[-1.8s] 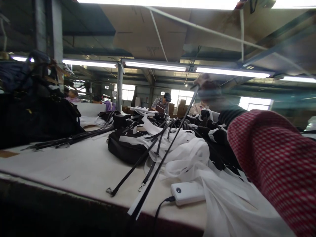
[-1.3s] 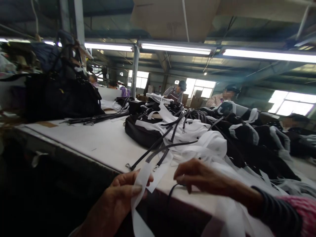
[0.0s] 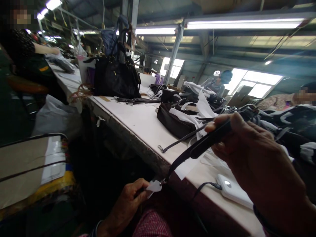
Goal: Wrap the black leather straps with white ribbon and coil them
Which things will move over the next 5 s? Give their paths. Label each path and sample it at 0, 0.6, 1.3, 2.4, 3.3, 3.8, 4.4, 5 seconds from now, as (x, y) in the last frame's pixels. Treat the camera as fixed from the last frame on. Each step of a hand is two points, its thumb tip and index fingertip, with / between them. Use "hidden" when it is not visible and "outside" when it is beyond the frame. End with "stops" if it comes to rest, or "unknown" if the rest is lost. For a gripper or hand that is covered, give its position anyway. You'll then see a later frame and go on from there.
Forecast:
black leather strap: (207, 140) (204, 148) (196, 162) (188, 165) (204, 161) (230, 167) (219, 162) (225, 166)
long white ribbon sleeve: (154, 188) (163, 193) (170, 194) (162, 191) (175, 186) (178, 194) (178, 187) (174, 191)
left hand: (154, 188)/(154, 193) (168, 206)/(168, 197) (181, 196)/(174, 200) (178, 206)/(164, 204) (194, 207)/(180, 200) (199, 223)/(184, 209) (203, 208)/(187, 204) (194, 216)/(187, 202)
right hand: (232, 110)/(216, 122) (222, 123)/(211, 132) (209, 143)/(200, 152) (199, 148)/(195, 153) (202, 161)/(197, 168) (217, 193)/(208, 193) (204, 173)/(199, 175) (206, 174)/(200, 178)

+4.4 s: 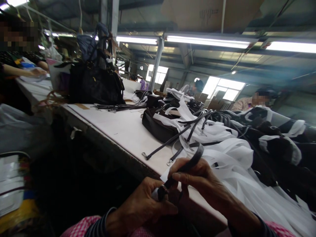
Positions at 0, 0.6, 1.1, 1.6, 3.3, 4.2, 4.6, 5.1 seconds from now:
black leather strap: (190, 163) (196, 166) (188, 171) (190, 162) (211, 75) outside outside hidden
long white ribbon sleeve: (156, 194) (153, 199) (159, 203) (163, 193) (158, 111) (140, 79) (155, 83) (171, 65)
left hand: (178, 211)/(164, 210) (170, 221)/(165, 208) (177, 236)/(165, 222) (183, 198)/(173, 203) (194, 77)/(178, 88) (202, 21)/(169, 49) (205, 8)/(199, 25) unknown
right hand: (174, 176)/(172, 179) (175, 177)/(172, 181) (171, 190)/(168, 193) (181, 162)/(171, 172) (257, 55)/(240, 55) unknown

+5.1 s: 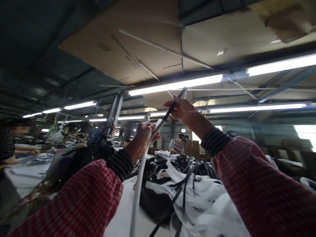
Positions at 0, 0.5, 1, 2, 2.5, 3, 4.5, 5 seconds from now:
black leather strap: (170, 111) (163, 113) (157, 121) (166, 199) outside (144, 205) outside outside
long white ribbon sleeve: (142, 168) (142, 162) (148, 164) (166, 200) outside (144, 205) outside outside
left hand: (156, 124)/(157, 126) (157, 116)/(156, 119) (159, 116)/(160, 118) (165, 197)/(157, 207) outside (142, 214)/(136, 231) unknown
right hand: (170, 96)/(166, 105) (165, 101)/(163, 108) (156, 114)/(155, 120) (172, 201)/(179, 213) outside (156, 202)/(153, 204) outside outside

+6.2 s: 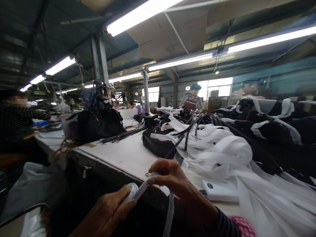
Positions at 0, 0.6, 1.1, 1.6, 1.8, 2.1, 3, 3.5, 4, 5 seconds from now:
black leather strap: (136, 191) (124, 156) (133, 186) (135, 197) (138, 201) (131, 200) (131, 155) (155, 173) (161, 167) (163, 171)
long white ribbon sleeve: (136, 191) (124, 156) (133, 186) (135, 197) (138, 201) (131, 200) (131, 155) (155, 173) (161, 167) (163, 171)
left hand: (131, 204)/(128, 202) (121, 143)/(130, 146) (133, 196)/(134, 189) (133, 197)/(133, 211) (143, 203)/(139, 222) (134, 188)/(134, 213) (141, 163)/(137, 158) (164, 195)/(161, 187) (161, 179)/(162, 175) (157, 172)/(163, 176)
right hand: (148, 182)/(150, 176) (132, 191)/(123, 196) (148, 180)/(150, 169) (150, 172)/(155, 181) (146, 174)/(153, 185) (144, 176)/(151, 191) (140, 206)/(127, 212) (184, 201)/(178, 186) (175, 166)/(173, 168) (171, 178)/(165, 170)

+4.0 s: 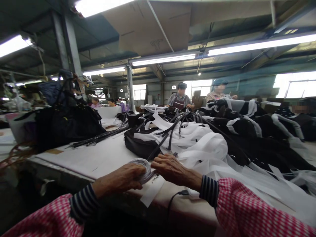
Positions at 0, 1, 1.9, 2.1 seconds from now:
left hand: (141, 185)/(142, 181) (137, 176)/(144, 180) (144, 184)/(148, 178) (144, 182)/(147, 179)
right hand: (156, 168)/(155, 171) (153, 182)/(146, 173) unknown

